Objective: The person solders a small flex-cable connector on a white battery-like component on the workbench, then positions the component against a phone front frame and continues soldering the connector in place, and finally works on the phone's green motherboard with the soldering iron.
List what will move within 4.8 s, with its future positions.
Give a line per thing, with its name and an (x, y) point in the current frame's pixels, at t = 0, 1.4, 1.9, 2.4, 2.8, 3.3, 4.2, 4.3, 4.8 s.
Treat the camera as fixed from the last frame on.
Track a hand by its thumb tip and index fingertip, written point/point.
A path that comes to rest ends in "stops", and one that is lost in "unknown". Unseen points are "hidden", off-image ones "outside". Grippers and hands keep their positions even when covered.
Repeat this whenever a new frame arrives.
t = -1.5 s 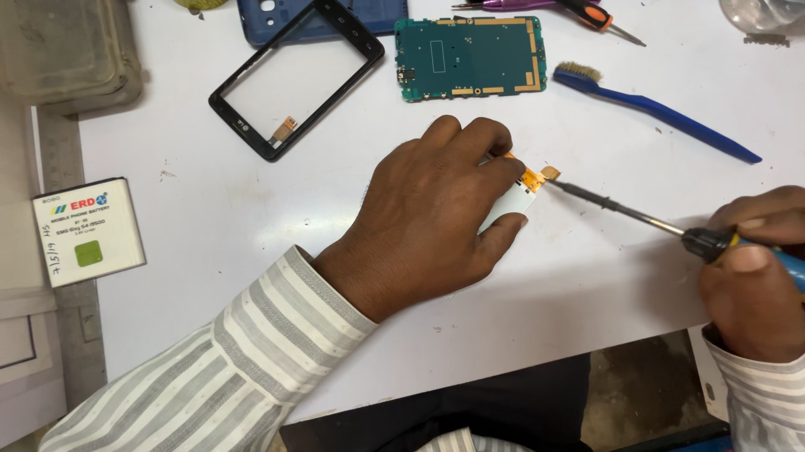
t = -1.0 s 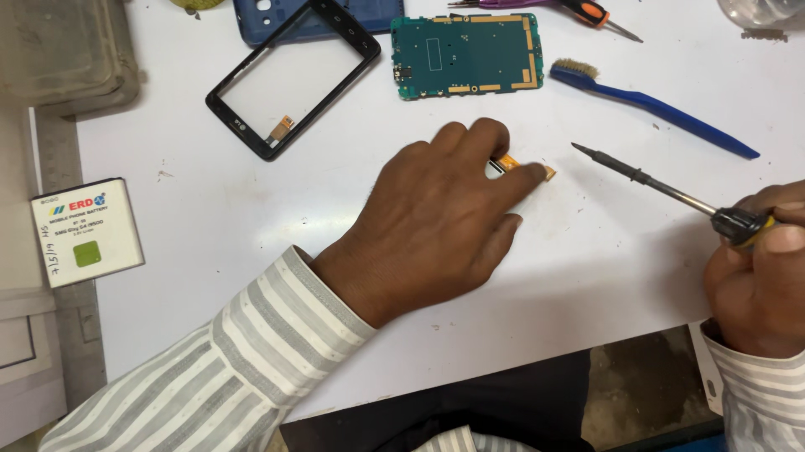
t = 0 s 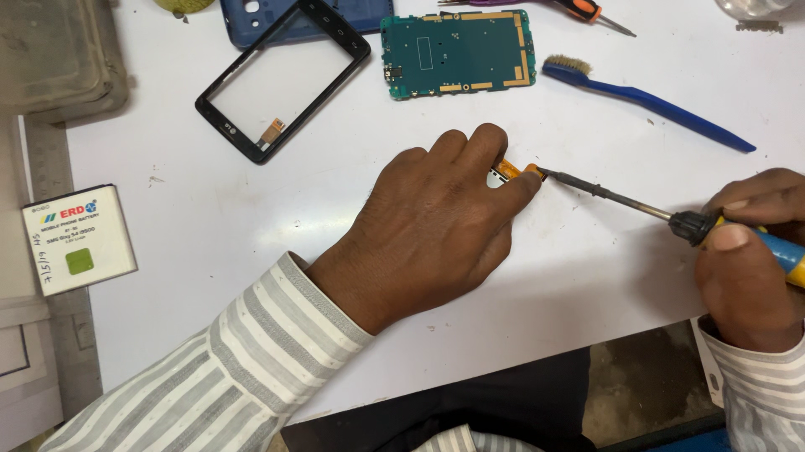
soldering iron with blue and yellow handle: (686, 225) (716, 206) (717, 201) (715, 205) (727, 211) (700, 231) (682, 224) stops
white display panel with orange flex cable: (497, 180) (547, 156) (558, 158) (558, 159) (583, 189) (581, 203) (565, 196) stops
left hand: (485, 205)/(524, 174) (543, 175)/(569, 151) (555, 175)/(579, 152) (557, 175)/(580, 154) (571, 202)/(590, 149) (574, 216)/(587, 157) (558, 211)/(572, 151) (559, 212)/(572, 153) (553, 212)/(565, 155)
right hand: (721, 224)/(738, 230) (749, 209)/(755, 211) (749, 199)/(756, 205) (748, 203)/(755, 209) (756, 209)/(755, 215) (713, 234)/(740, 227) (696, 229)/(721, 222) stops

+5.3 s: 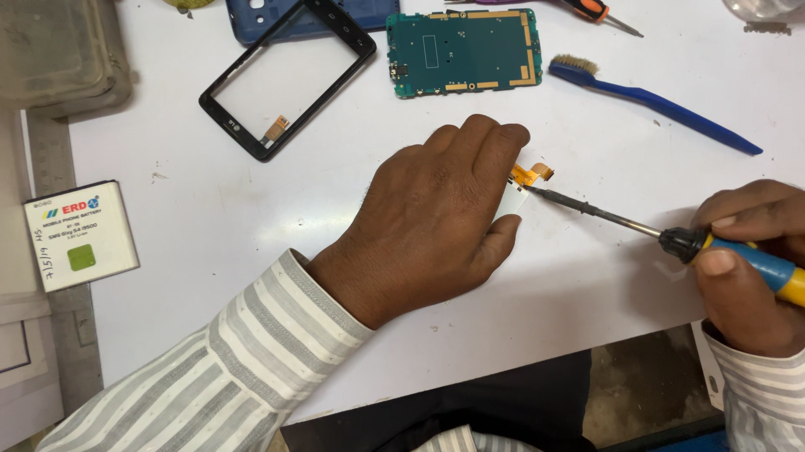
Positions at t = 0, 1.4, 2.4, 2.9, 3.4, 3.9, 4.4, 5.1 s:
soldering iron with blue and yellow handle: (675, 241) (730, 175) (719, 158) (740, 218) (744, 260) (746, 298) (736, 303) (733, 301)
white display panel with orange flex cable: (508, 203) (493, 193) (538, 150) (577, 166) (590, 180) (596, 186) (590, 188) (588, 187)
green phone motherboard: (464, 51) (464, 51) (535, 21) (616, 103) stops
blue toothbrush: (654, 100) (654, 100) (694, 63) (782, 156) stops
left hand: (502, 224)/(513, 142) (482, 226)/(485, 125) (529, 199)/(525, 154) (564, 232)/(560, 170) (558, 250)/(561, 175) (563, 250)/(573, 178) (563, 254)/(569, 181) (560, 254)/(563, 179)
right hand: (699, 246)/(731, 237) (758, 204)/(749, 191) (748, 175)/(752, 163) (773, 237)/(783, 221) (772, 275)/(778, 252) (761, 311)/(776, 289) (750, 316)/(766, 297) (749, 314)/(762, 294)

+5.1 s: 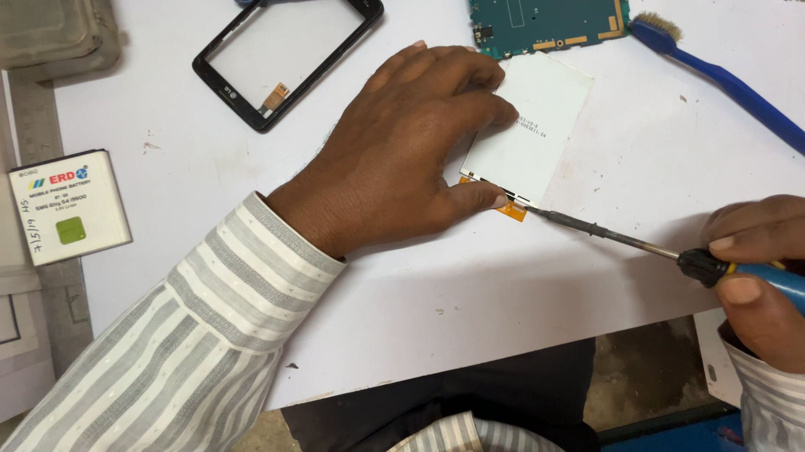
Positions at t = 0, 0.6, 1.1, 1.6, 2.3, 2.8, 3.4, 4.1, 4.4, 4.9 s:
right hand: (708, 276)/(726, 256) (704, 271)/(722, 247) (706, 272)/(726, 255) (700, 269)/(717, 242) (707, 267)/(726, 245) (707, 267)/(723, 241) (712, 266)/(728, 244) (698, 269)/(715, 237) (706, 270)/(720, 236) (698, 267)/(715, 241)

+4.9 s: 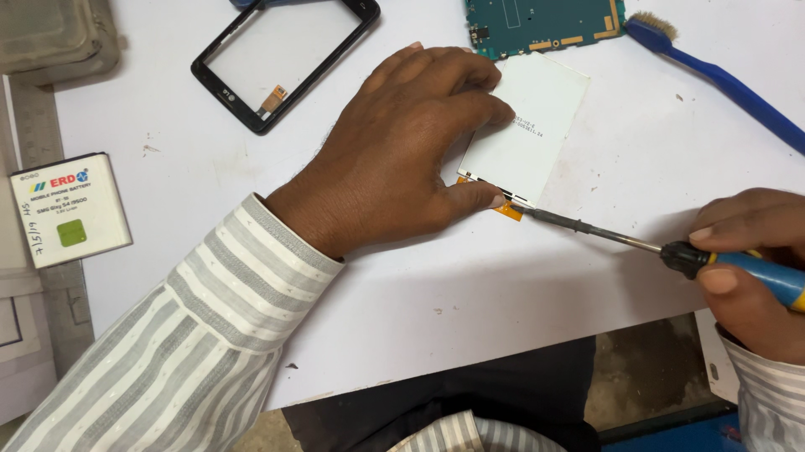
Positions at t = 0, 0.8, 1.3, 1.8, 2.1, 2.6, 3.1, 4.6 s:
soldering iron with blue and yellow handle: (677, 256) (686, 259) (693, 262) (683, 260) (682, 260) (689, 263) stops
right hand: (691, 268)/(708, 242) (701, 270)/(718, 243) (703, 270)/(720, 245) (695, 271)/(715, 244) (694, 271)/(713, 239) (699, 271)/(718, 244) (696, 268)/(716, 239) (709, 272)/(726, 253)

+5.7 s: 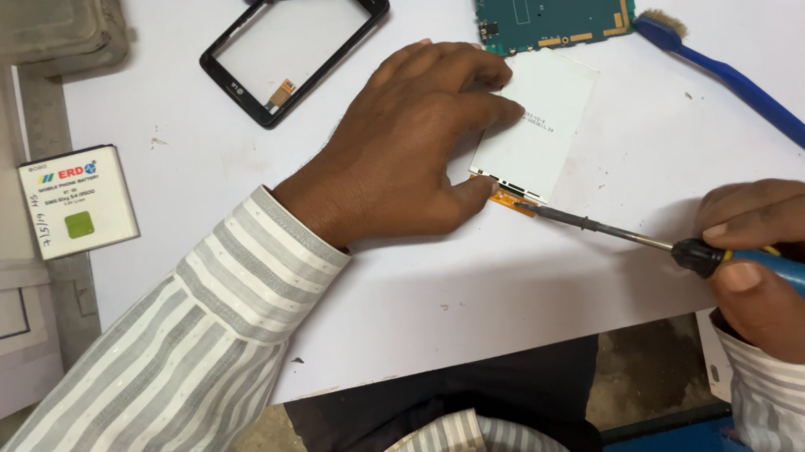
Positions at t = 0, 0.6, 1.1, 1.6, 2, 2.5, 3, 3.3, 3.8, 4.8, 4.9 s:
soldering iron with blue and yellow handle: (689, 254) (696, 263) (689, 263) (683, 260) (689, 257) (667, 252) (676, 254) (674, 254) (670, 250) (681, 254) (693, 256)
right hand: (708, 264)/(723, 242) (707, 272)/(727, 260) (699, 273)/(722, 254) (698, 270)/(716, 254) (701, 265)/(721, 253) (678, 264)/(702, 239) (687, 260)/(707, 238) (684, 261)/(707, 240) (679, 260)/(702, 236) (691, 261)/(717, 250) (706, 263)/(725, 247)

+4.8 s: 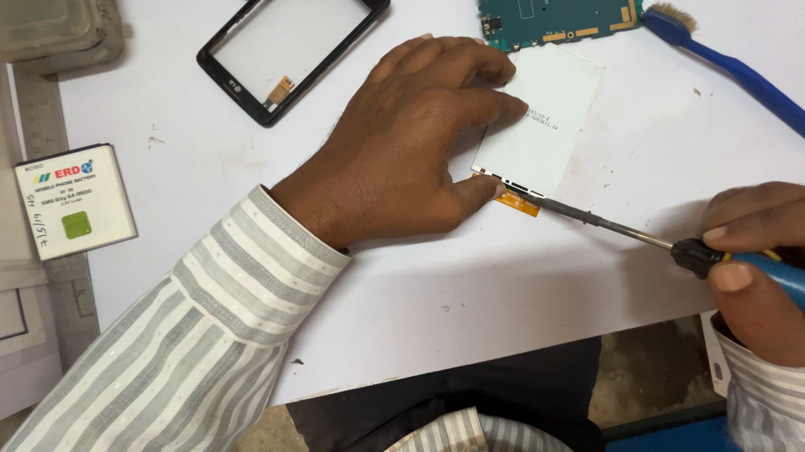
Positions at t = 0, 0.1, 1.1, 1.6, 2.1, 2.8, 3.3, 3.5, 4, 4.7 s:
soldering iron with blue and yellow handle: (688, 254) (699, 255) (709, 263) (707, 263) (711, 261) (705, 260) (721, 261) (719, 256) (690, 253) (697, 256)
left hand: (485, 183)/(508, 110) (485, 182)/(508, 110) (487, 182)/(510, 109) (486, 183)/(509, 111) (487, 184)/(511, 111) (487, 183)/(510, 111) (486, 183)/(509, 109) (500, 191)/(507, 108) stops
right hand: (698, 261)/(724, 250) (713, 263)/(732, 247) (725, 271)/(736, 252) (721, 272)/(732, 247) (726, 268)/(740, 244) (723, 271)/(737, 255) (733, 262)/(741, 240) (729, 263)/(743, 241) (707, 262)/(722, 251) (715, 266)/(727, 244)

